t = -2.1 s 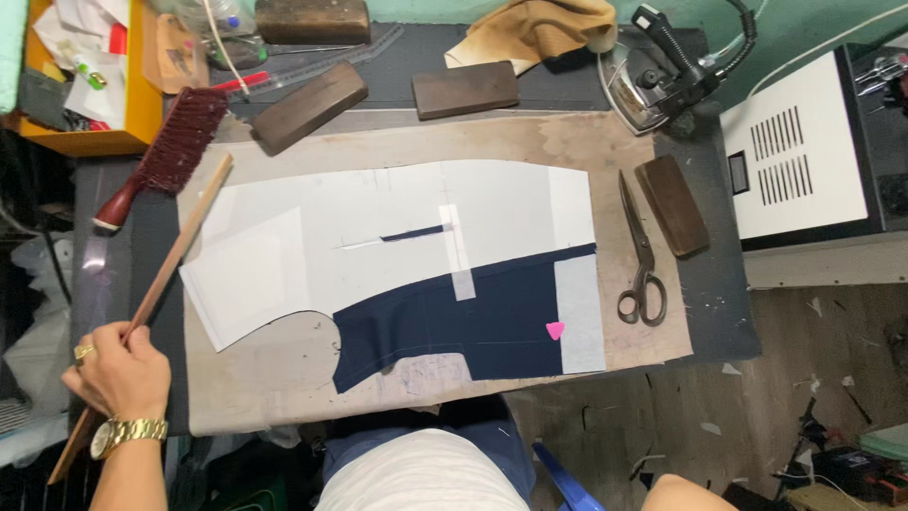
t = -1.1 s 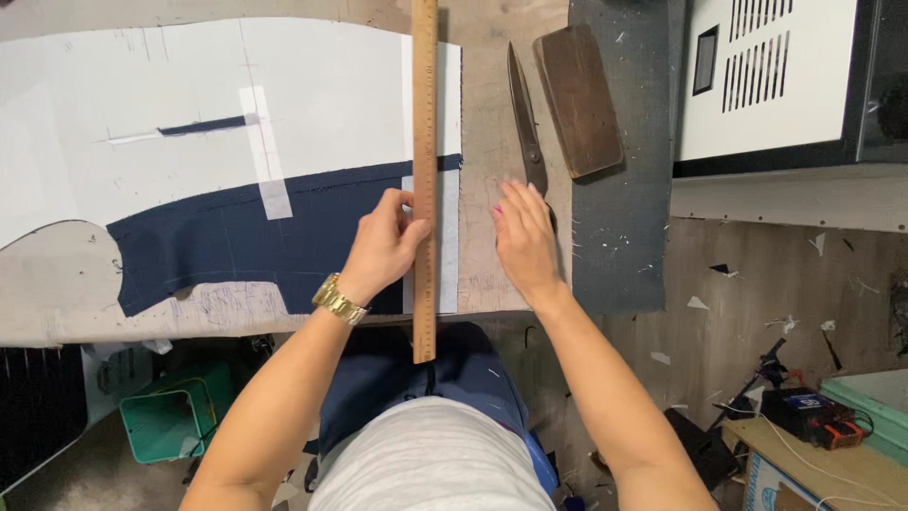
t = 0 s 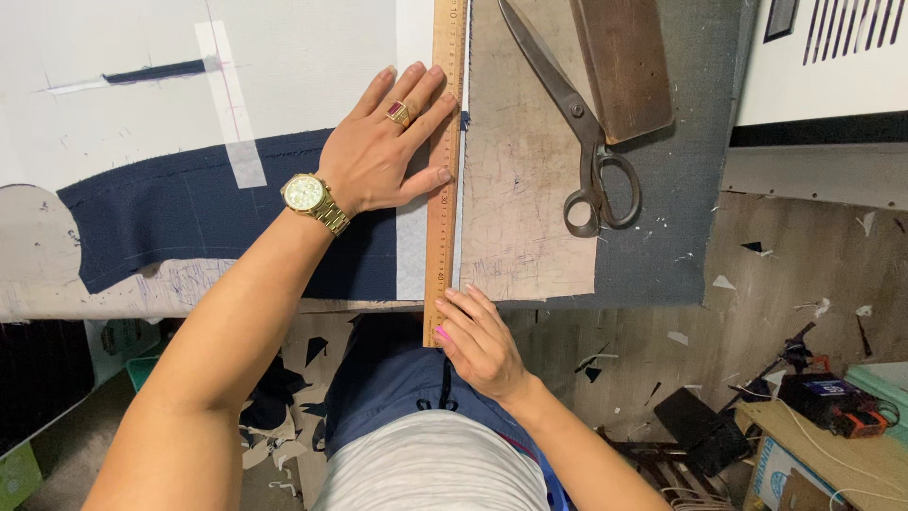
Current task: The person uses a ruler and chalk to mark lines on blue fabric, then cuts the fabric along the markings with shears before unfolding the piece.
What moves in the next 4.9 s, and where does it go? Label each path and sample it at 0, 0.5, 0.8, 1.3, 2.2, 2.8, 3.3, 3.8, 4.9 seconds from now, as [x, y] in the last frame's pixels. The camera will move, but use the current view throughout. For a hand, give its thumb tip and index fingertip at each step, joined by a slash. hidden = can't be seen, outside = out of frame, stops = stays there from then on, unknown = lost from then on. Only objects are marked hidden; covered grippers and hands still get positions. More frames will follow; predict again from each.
pink tailor's chalk: [441, 334] [442, 333] [442, 336] [446, 345] [501, 296] [494, 295] [499, 296] [447, 347] [442, 335]
right hand: [437, 331]/[440, 324] [437, 330]/[438, 323] [438, 332]/[439, 326] [440, 343]/[443, 340] [510, 291]/[494, 309] [504, 292]/[488, 309] [508, 291]/[494, 308] [442, 345]/[442, 336] [440, 333]/[440, 327]

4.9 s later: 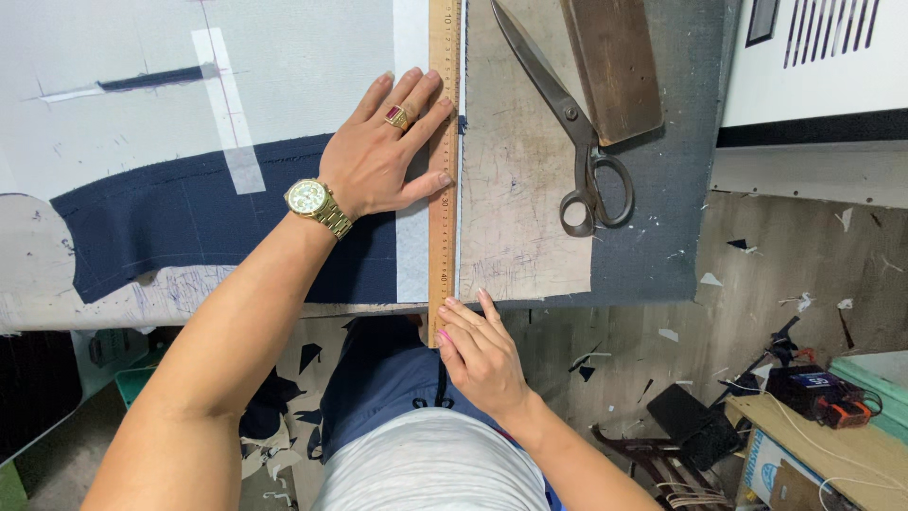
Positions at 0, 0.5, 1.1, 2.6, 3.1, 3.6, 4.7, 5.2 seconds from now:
wooden ruler: [443, 153] [444, 151] [443, 152] [444, 149] [440, 143] [441, 139] [439, 126] [439, 125]
pink tailor's chalk: [441, 335] [441, 333] [439, 331] [440, 333] [513, 240] [517, 226] [487, 72] outside
left hand: [452, 178]/[452, 101] [452, 178]/[452, 100] [452, 174]/[450, 101] [445, 219]/[447, 91] stops
right hand: [441, 332]/[440, 327] [440, 331]/[439, 321] [440, 329]/[438, 318] [438, 331]/[436, 319] [522, 244]/[499, 251] [523, 227]/[509, 220] [477, 78]/[477, 90] outside

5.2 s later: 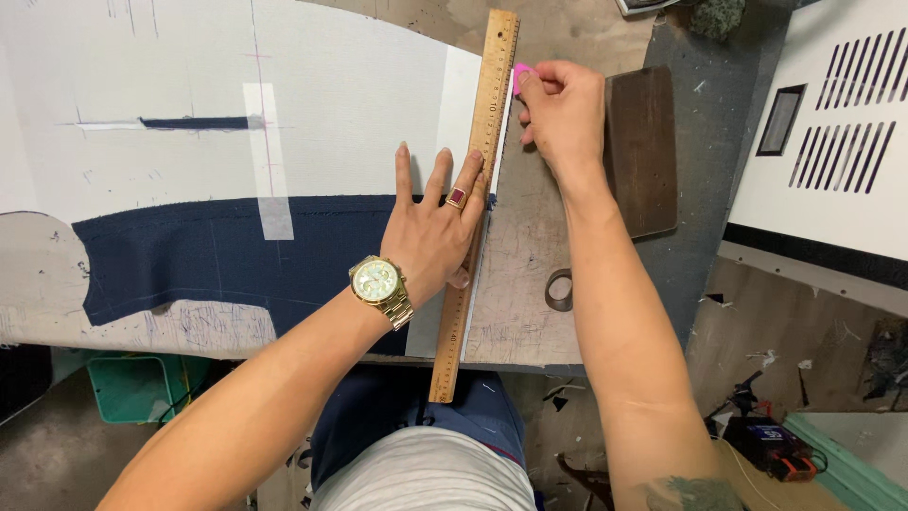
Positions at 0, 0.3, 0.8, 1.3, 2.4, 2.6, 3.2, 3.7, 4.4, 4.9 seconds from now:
wooden ruler: [475, 202] [475, 201] [475, 201] [474, 201] [455, 239] [454, 230] [199, 266] outside outside outside
pink tailor's chalk: [521, 75] [517, 73] [505, 129] [493, 202] [501, 379] [573, 345] hidden hidden hidden hidden
left hand: [462, 283]/[485, 172] [464, 282]/[485, 171] [467, 282]/[486, 173] [467, 287]/[488, 171] [459, 270]/[466, 178] [464, 241]/[423, 234] [197, 259]/[209, 240] outside outside outside
right hand: [519, 71]/[516, 89] [519, 68]/[516, 96] [511, 127]/[519, 159] [500, 208]/[504, 238] [503, 384]/[500, 379] [572, 354]/[574, 344] [555, 293]/[563, 269] outside outside outside

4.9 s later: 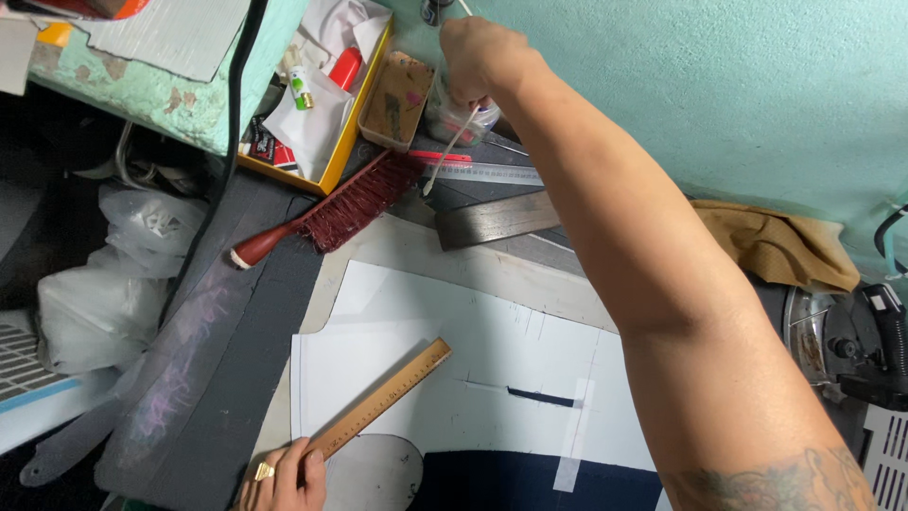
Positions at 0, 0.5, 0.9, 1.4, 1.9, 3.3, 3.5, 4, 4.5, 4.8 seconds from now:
wooden ruler: [312, 450] [302, 458] [439, 389] [476, 473] [568, 477] [626, 353] stops
blue and clear pen: hidden [493, 80] [547, 423] [514, 404] [762, 492] [770, 482] [769, 471] [743, 443] stops
left hand: [315, 449]/[306, 438] [312, 445]/[306, 434] [457, 403]/[448, 393] [498, 482]/[480, 472] [580, 476]/[573, 453] [631, 358]/[639, 345] stops
right hand: [479, 97]/[466, 77] [530, 90]/[541, 76] [574, 404]/[575, 395] [542, 418]/[536, 411] [747, 488]/[748, 490] [761, 461]/[752, 453] [760, 449]/[754, 444] [735, 424]/[738, 420] stops

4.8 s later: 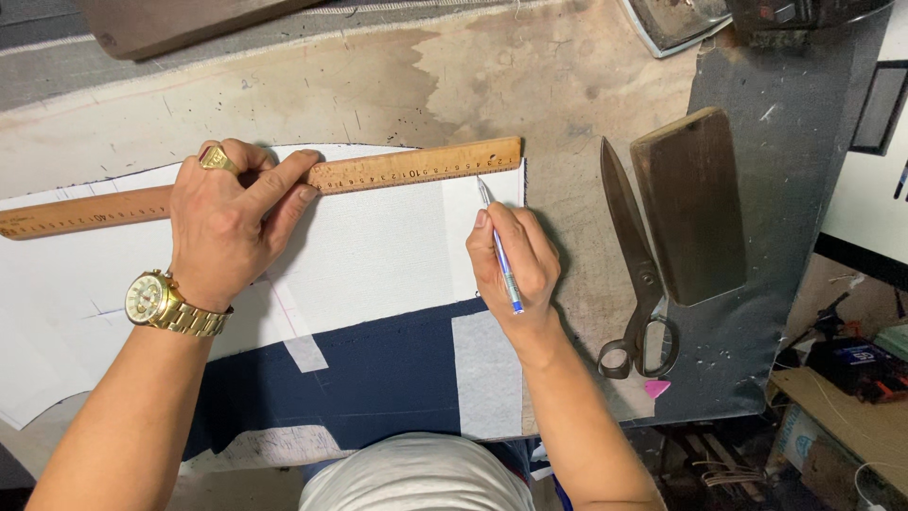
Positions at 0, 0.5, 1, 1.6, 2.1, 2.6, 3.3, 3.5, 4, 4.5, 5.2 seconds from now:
wooden ruler: [261, 187] [242, 276] [321, 425] [335, 425] [332, 428] [325, 435] [322, 437] [321, 438] [401, 404] [466, 351] [470, 334]
blue and clear pen: [499, 246] [592, 322] [570, 467] [570, 483] [527, 481] [519, 472] [518, 469] [519, 467] [557, 494] [538, 443] [530, 433]
left hand: [309, 184]/[313, 156] [269, 272]/[268, 248] [357, 414]/[365, 400] [361, 410]/[366, 399] [363, 413]/[366, 401] [365, 415]/[368, 405] [364, 417]/[368, 407] [364, 418]/[368, 409] [400, 408]/[388, 372] [481, 374]/[473, 298] [481, 362]/[472, 292]
right hand: [487, 215]/[488, 210] [570, 305]/[555, 299] [552, 441]/[550, 436] [553, 462]/[550, 453] [512, 460]/[508, 455] [505, 449]/[501, 449] [503, 446]/[500, 446] [503, 446]/[500, 443] [541, 473]/[531, 463] [484, 456]/[525, 423] [472, 461]/[523, 416]

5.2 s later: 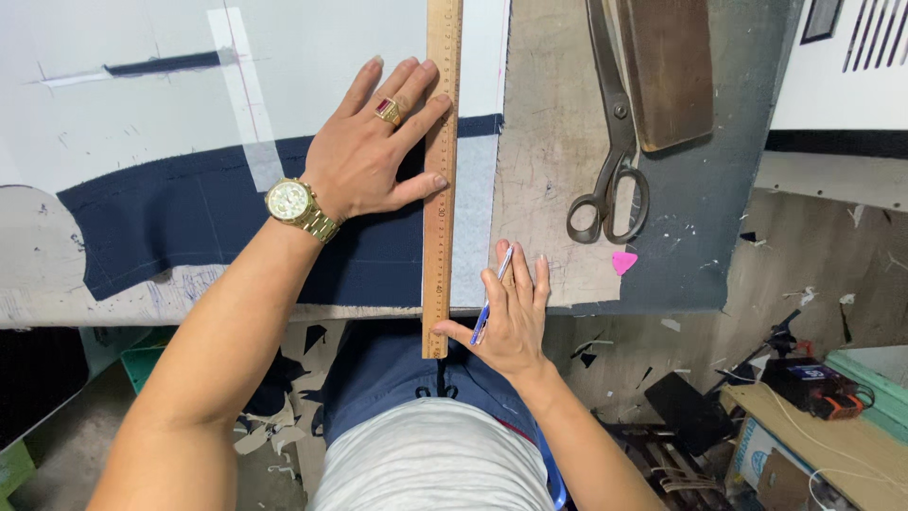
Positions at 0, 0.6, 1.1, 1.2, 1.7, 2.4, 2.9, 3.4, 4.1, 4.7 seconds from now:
wooden ruler: [440, 159] [440, 159] [441, 159] [441, 159] [441, 160] [441, 158] [439, 159] [439, 137] stops
blue and clear pen: [491, 295] [489, 296] [490, 296] [490, 296] [489, 296] [489, 295] [487, 297] [548, 159] [489, 153] [492, 134]
left hand: [449, 181]/[447, 98] [448, 179]/[449, 98] [449, 178]/[449, 98] [449, 178]/[449, 97] [447, 178]/[449, 98] [446, 178]/[448, 98] [450, 216]/[449, 93] [439, 222]/[444, 95] [440, 223]/[443, 100] [446, 215]/[448, 93]
right hand: [428, 327]/[485, 273] [427, 328]/[484, 273] [427, 328]/[484, 273] [427, 328]/[484, 273] [426, 328]/[483, 274] [427, 328]/[481, 274] [425, 327]/[479, 274] [507, 148]/[504, 135] [465, 142]/[465, 141] [463, 118]/[468, 141]

